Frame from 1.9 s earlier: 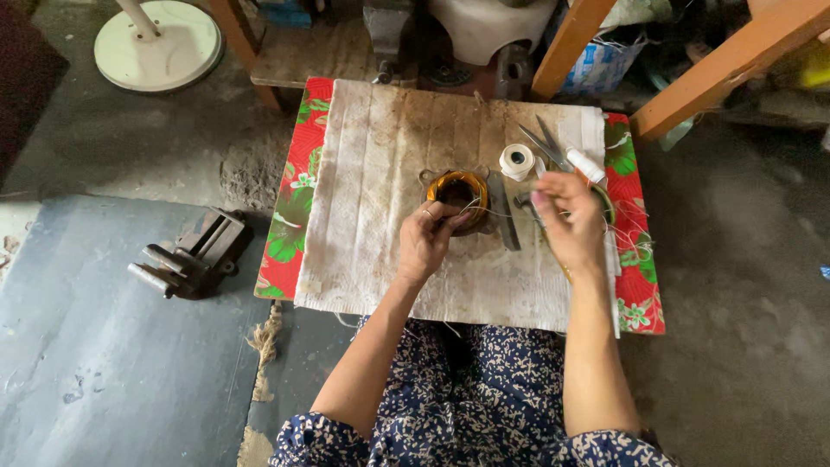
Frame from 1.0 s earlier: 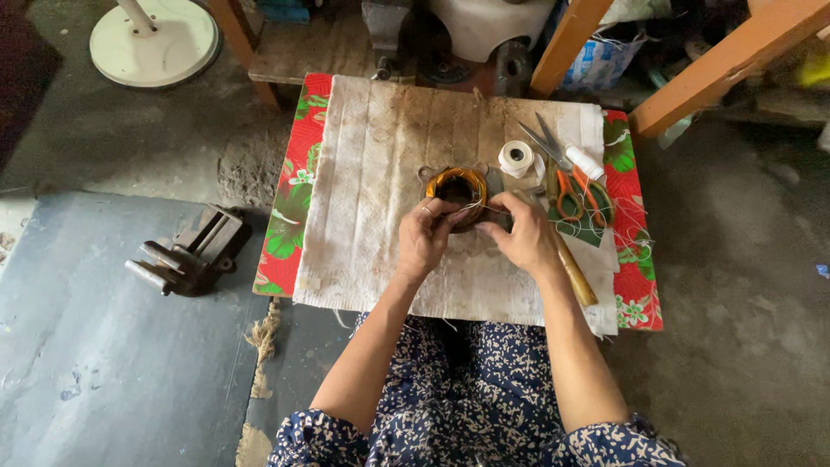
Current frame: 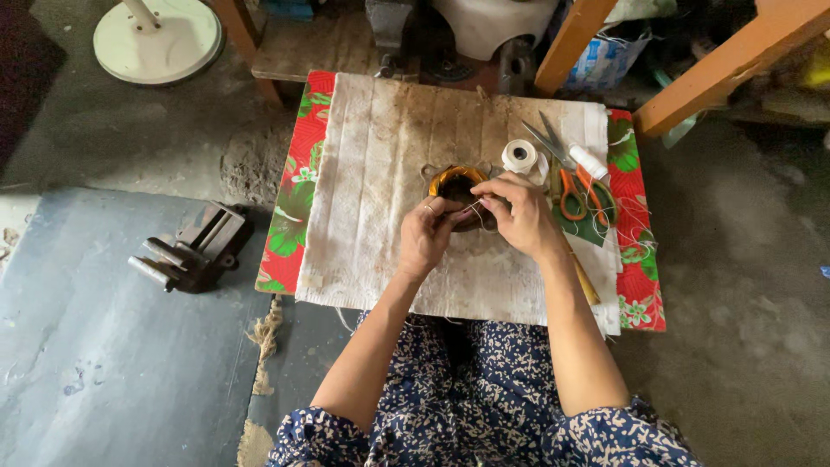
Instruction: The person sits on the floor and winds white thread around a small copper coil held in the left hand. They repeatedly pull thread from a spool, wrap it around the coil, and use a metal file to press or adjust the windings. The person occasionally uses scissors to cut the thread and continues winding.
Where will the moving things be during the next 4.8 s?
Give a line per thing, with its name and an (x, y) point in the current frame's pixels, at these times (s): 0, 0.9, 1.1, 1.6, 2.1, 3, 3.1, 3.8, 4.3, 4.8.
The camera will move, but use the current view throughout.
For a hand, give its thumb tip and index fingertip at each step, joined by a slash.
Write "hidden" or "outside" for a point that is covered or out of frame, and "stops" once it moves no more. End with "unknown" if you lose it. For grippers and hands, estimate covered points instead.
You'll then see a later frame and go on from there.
right hand: (485, 201)/(480, 192) (483, 199)/(479, 192) (476, 204)/(474, 197) (480, 203)/(485, 198) (480, 212)/(487, 214) (470, 207)/(472, 195) (469, 206)/(472, 198) (490, 200)/(481, 187) (486, 213)/(476, 197) (482, 210)/(477, 198)

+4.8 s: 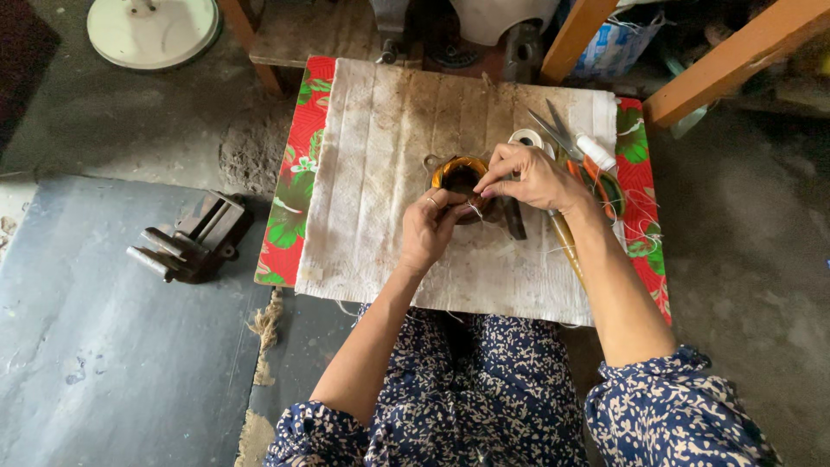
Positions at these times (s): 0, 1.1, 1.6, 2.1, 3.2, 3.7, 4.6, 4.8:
left hand: (463, 208)/(462, 200) (465, 208)/(463, 200) (464, 208)/(462, 200) (463, 208)/(461, 199) (461, 213)/(464, 195) (468, 210)/(472, 192) (446, 208)/(455, 192) (446, 208)/(455, 193)
right hand: (486, 202)/(480, 189) (480, 197)/(481, 188) (477, 226)/(488, 214) (484, 204)/(489, 206) (485, 217)/(483, 213) (484, 211)/(484, 213) (462, 227)/(464, 236) (460, 226)/(466, 238)

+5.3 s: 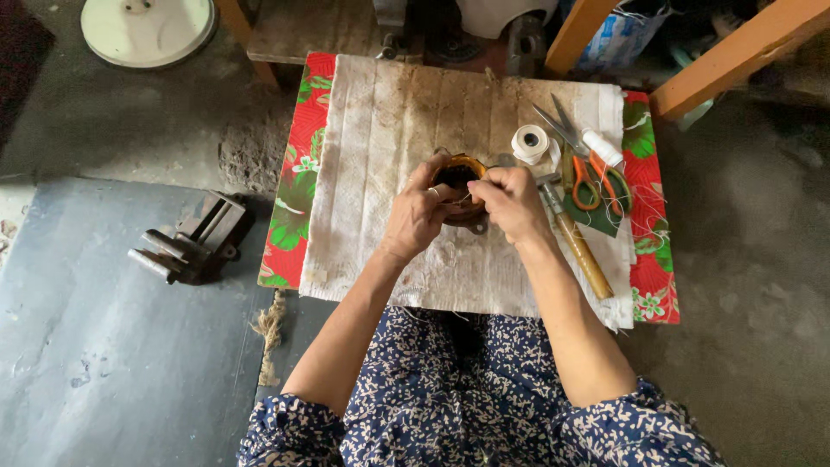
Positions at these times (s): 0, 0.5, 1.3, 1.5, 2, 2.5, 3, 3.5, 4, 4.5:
right hand: (470, 186)/(479, 204) (462, 226)/(469, 239) (477, 182)/(483, 196) (474, 184)/(481, 201) (456, 221)/(462, 238) (448, 235)/(454, 223) (512, 196)/(514, 195) (469, 202)/(471, 196) (468, 203)/(469, 195) (467, 196)/(472, 190)

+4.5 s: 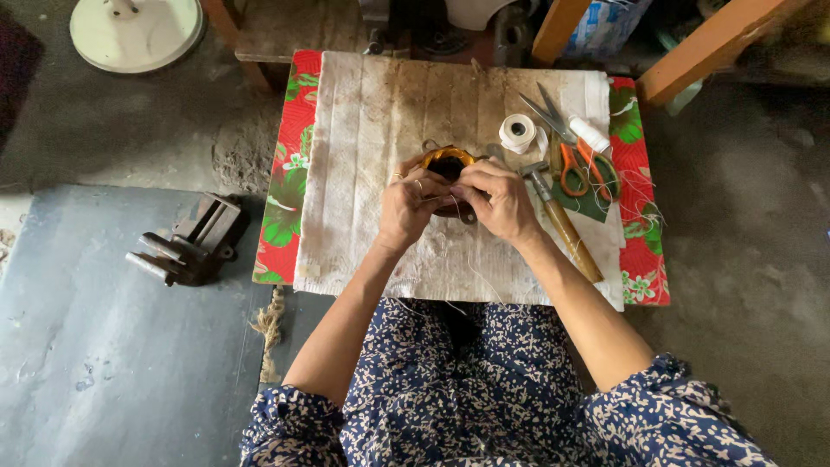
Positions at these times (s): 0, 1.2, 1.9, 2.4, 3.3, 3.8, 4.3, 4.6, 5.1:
length of white thread: (639, 202) (639, 202) (639, 202) (639, 202) (633, 209) (621, 202) (557, 218) (563, 219) (573, 215)
right hand: (456, 188)/(460, 182) (468, 230)/(469, 206) (473, 226)/(476, 194) (446, 225)/(476, 189) (611, 222)/(632, 210) (586, 207)/(588, 207) (482, 227)/(487, 212) (586, 200)/(603, 193) (612, 203)/(618, 202)

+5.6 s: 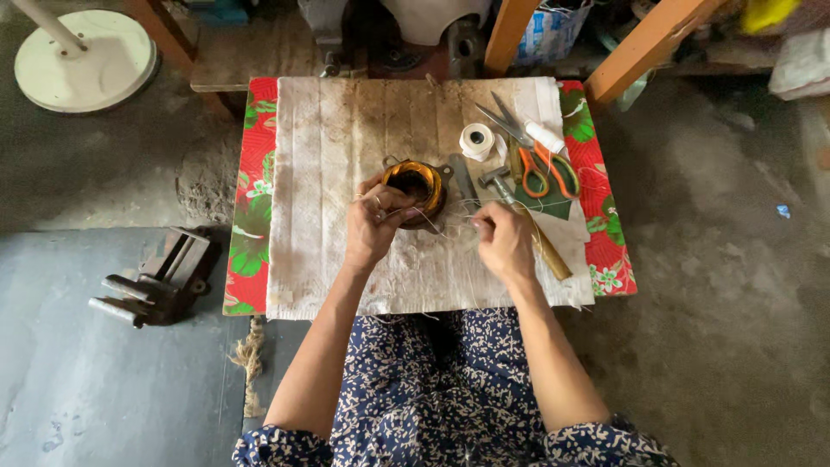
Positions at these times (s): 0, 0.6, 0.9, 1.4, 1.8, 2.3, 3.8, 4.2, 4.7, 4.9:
length of white thread: (508, 213) (522, 211) (520, 209) (499, 213) (513, 211) (509, 218) (476, 258) (455, 248) (439, 266) (446, 264)
right hand: (479, 222)/(478, 219) (585, 183)/(596, 173) (583, 190)/(581, 179) (530, 211)/(532, 212) (575, 162)/(591, 159) (558, 146)/(568, 143) (512, 318)/(521, 315) (434, 260)/(444, 261) (437, 313)/(450, 313) (475, 292)/(487, 293)

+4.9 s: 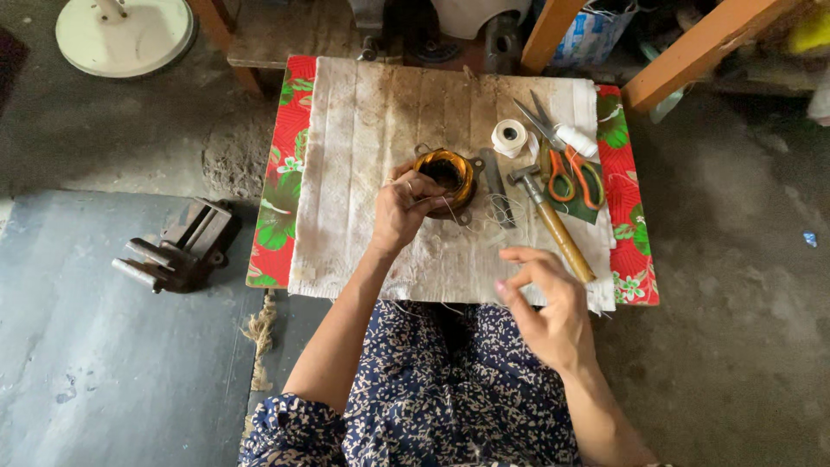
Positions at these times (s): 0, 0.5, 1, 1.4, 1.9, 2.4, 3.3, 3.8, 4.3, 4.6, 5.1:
length of white thread: (480, 254) (481, 251) (477, 247) (473, 243) (462, 235) (465, 240) (472, 164) (604, 182) (477, 184) (473, 194) (508, 184)
right hand: (501, 287)/(513, 289) (482, 255)/(489, 255) (470, 247)/(478, 249) (468, 238)/(471, 238) (454, 214)/(464, 206) (453, 189)/(444, 196) (540, 103)/(547, 104) (819, 157)/outside (486, 170)/(488, 168) (487, 185)/(492, 183) (562, 166)/(562, 164)

